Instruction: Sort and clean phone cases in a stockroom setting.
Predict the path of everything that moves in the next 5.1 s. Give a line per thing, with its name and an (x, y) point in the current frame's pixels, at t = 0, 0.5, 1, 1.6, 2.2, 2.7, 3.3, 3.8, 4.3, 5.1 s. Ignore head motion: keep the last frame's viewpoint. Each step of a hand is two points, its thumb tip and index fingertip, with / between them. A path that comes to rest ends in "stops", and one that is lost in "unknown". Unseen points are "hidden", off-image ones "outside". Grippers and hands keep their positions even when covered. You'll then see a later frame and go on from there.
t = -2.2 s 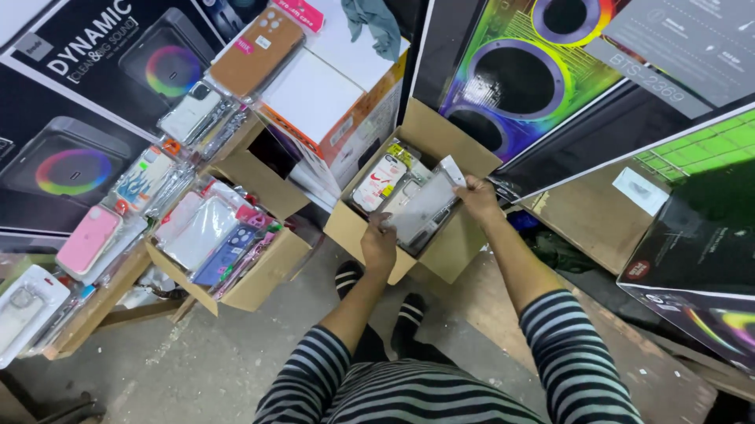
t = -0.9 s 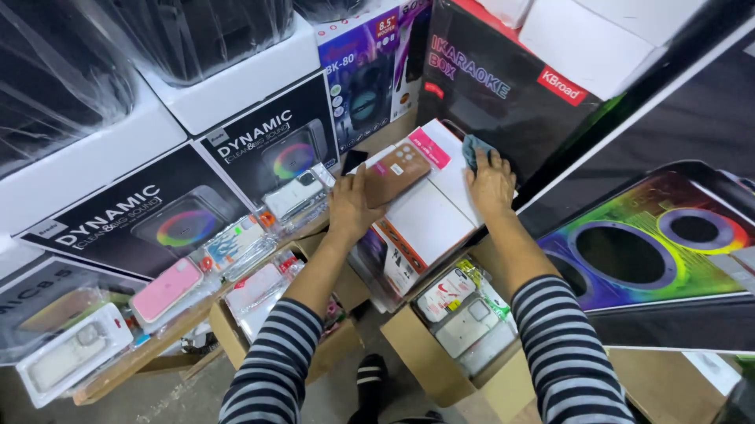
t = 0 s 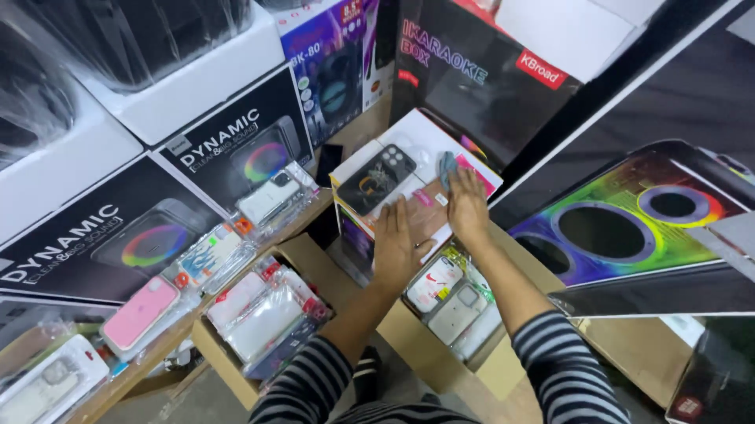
grey-blue cleaning cloth: (447, 168) (444, 159) (491, 204) (440, 190) (442, 164) (468, 165) (480, 182) (480, 182) (475, 186) hidden
brown phone case with pink header: (425, 210) (429, 211) (437, 208) (416, 208) (419, 212) (416, 195) (500, 303) (477, 333) stops
black phone case with gold G: (376, 179) (376, 179) (376, 179) (376, 179) (376, 179) (376, 179) (376, 179) (376, 179) (376, 179) (402, 185)
left hand: (435, 244)/(403, 197) (431, 246)/(427, 217) (428, 244)/(419, 220) (397, 221)/(390, 219) (396, 230)/(393, 230) (394, 239)/(393, 230) (467, 320)/(459, 304) (451, 346)/(444, 323) (437, 279)/(447, 266) (393, 217)/(364, 175)
right hand: (454, 194)/(449, 170) (448, 183)/(446, 172) (504, 224)/(494, 215) (444, 219)/(440, 192) (453, 178)/(444, 176) (477, 159)/(476, 157) (530, 293)/(532, 288) (522, 321)/(528, 302) (510, 232)/(504, 219) (381, 213)/(365, 201)

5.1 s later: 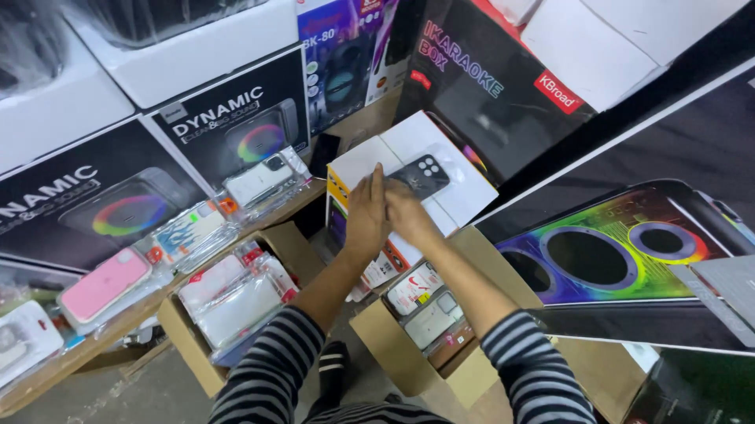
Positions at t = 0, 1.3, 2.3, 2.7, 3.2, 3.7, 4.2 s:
grey-blue cleaning cloth: hidden (483, 200) (429, 153) (458, 171) (463, 178) stops
black phone case with gold G: (414, 180) (418, 182) (402, 196) (396, 186) (473, 235) (454, 313) (434, 314)
left hand: (398, 211)/(377, 165) (414, 208)/(400, 187) (380, 206)/(371, 197) (374, 199)/(363, 195) (454, 276)/(464, 266) (419, 322)/(425, 308) (404, 335)/(402, 318)
right hand: (387, 205)/(373, 192) (493, 207)/(478, 196) (432, 165)/(422, 156) (462, 180)/(454, 173) (504, 231)/(511, 236) (475, 312)/(477, 310) (451, 330)/(450, 320)

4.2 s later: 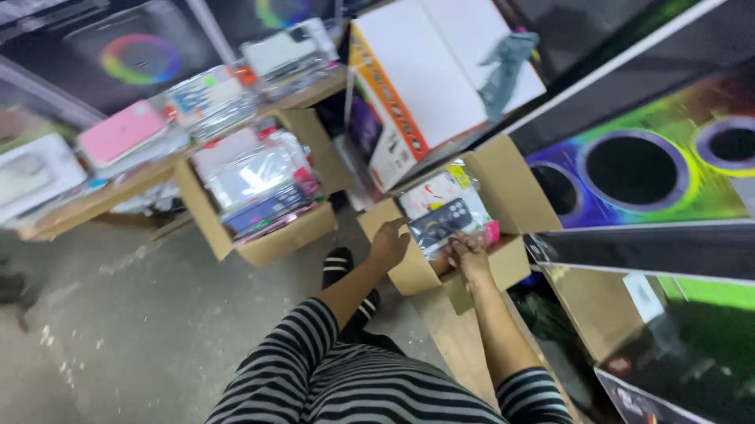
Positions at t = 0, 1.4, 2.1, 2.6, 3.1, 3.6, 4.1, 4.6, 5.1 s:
black phone case with gold G: (441, 224) (412, 213) stops
clear phone case in white pouch: (33, 177) (33, 177) (52, 183) (60, 184) (46, 177) (30, 193) (161, 161) (344, 118) outside
stack of bagged phone cases: (53, 203) hidden hidden outside outside outside (74, 172) (290, 149) (372, 9)
left hand: (407, 236)/(408, 221) (51, 224)/(52, 218) outside outside outside outside (10, 143)/(49, 138) (232, 89)/(244, 101) outside
right hand: (455, 240)/(456, 232) (146, 186)/(149, 179) (111, 184)/(116, 182) (101, 165)/(105, 178) (48, 143)/(64, 160) (57, 148)/(68, 163) (211, 146)/(210, 154) (395, 123)/(370, 130) outside/(439, 22)

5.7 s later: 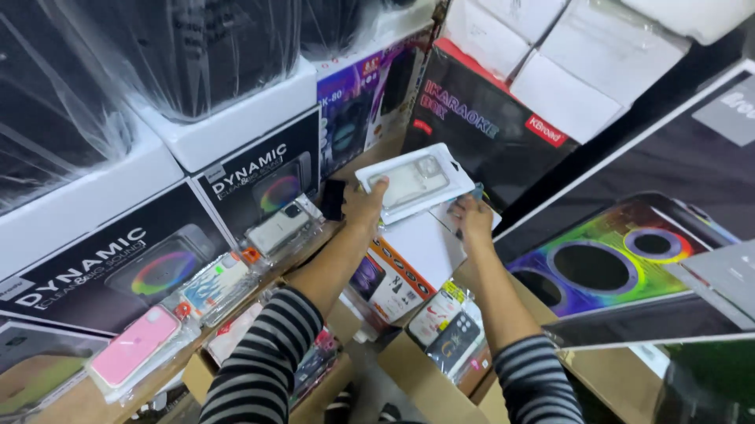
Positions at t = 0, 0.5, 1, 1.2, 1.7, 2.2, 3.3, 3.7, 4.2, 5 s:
grey-blue cleaning cloth: (475, 192) (475, 203) (545, 228) (543, 237) (406, 240) (413, 239) (514, 259) (506, 244) (462, 236) (464, 223)
clear phone case in white pouch: (414, 181) (418, 188) (472, 237) (454, 262) (450, 246) (449, 247) (443, 260) (443, 255) (423, 260) (423, 272)
left hand: (388, 178)/(352, 187) (405, 216)/(399, 172) (450, 276)/(441, 228) (445, 294)/(431, 250) (424, 282)/(402, 243) (429, 291)/(415, 259) (413, 306)/(425, 272) (419, 264)/(408, 262) (412, 273)/(398, 270) (399, 290)/(385, 282)
right hand: (470, 195)/(465, 197) (475, 220)/(469, 209) (559, 257)/(562, 238) (560, 264)/(565, 238) (416, 279)/(403, 264) (425, 266)/(409, 253) (540, 281)/(523, 266) (529, 280)/(518, 257) (457, 258)/(451, 239) (470, 234)/(459, 219)

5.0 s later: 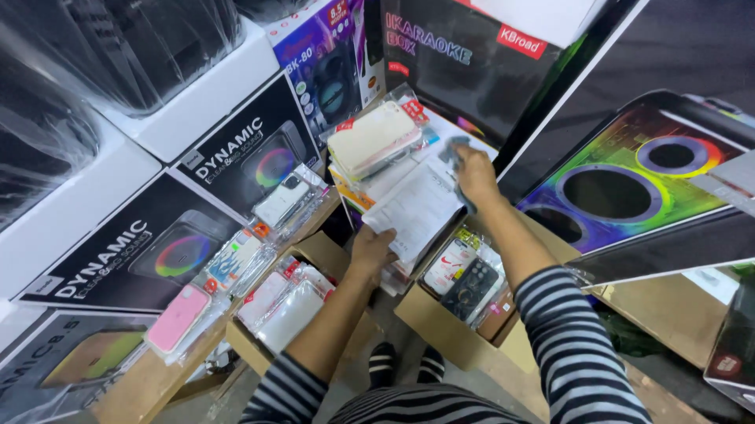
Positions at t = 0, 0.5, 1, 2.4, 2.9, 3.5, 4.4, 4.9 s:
grey-blue cleaning cloth: (454, 151) (460, 150) (460, 150) (463, 159) (482, 159) (440, 178) (443, 166) (486, 189)
clear phone case in white pouch: (415, 208) (432, 227) (486, 280) (472, 286) stops
cream phone case with red header: (374, 135) (374, 135) (374, 135) (394, 135) (398, 129) (435, 198) (440, 207) (446, 200)
left hand: (392, 229)/(382, 225) (404, 262)/(397, 258) (453, 305)/(439, 294) (395, 179)/(376, 140) (385, 166)/(363, 115) (438, 223)/(408, 170) (439, 230)/(426, 187) (436, 229)/(428, 202)
right hand: (461, 162)/(449, 148) (487, 213)/(482, 201) (531, 271)/(528, 264) (466, 174)/(475, 155) (509, 166)/(495, 151) (451, 187)/(440, 176) (446, 170)/(444, 163) (490, 198)/(487, 193)

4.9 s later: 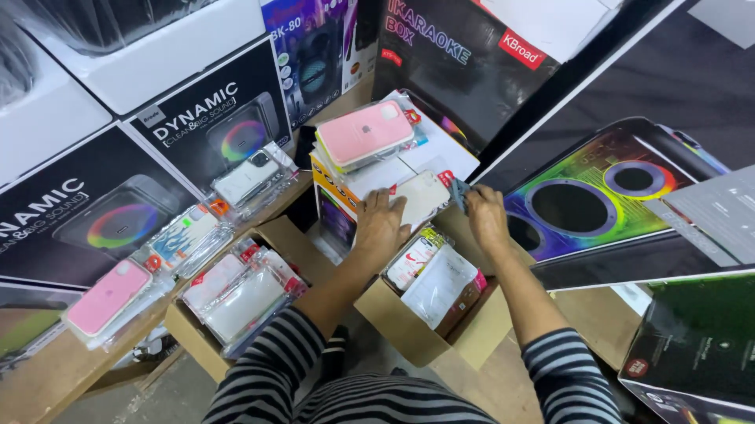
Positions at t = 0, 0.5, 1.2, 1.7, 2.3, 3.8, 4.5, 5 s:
grey-blue cleaning cloth: (459, 192) (470, 169) (427, 157) (444, 140) (441, 140) (441, 140) (443, 139) (471, 143)
cream phone case with red header: (419, 198) (415, 189) (403, 193) (394, 201) (456, 270) (429, 237) (414, 245) (414, 245)
pink phone case with Apple logo: (365, 131) (365, 131) (365, 131) (365, 131) (365, 131) (365, 131) (376, 109) (418, 173)
left hand: (409, 227)/(404, 198) (368, 163)/(377, 192) (384, 201)/(376, 190) (367, 229)/(364, 200) (412, 282)/(404, 267) (431, 252)/(442, 240) (368, 143)/(355, 80) (415, 207)/(398, 149)
right hand: (465, 202)/(462, 196) (476, 180)/(473, 172) (431, 169)/(424, 161) (454, 139)/(449, 131) (488, 251)/(491, 240) (463, 227)/(463, 221) (444, 151)/(443, 142) (473, 141)/(485, 118)

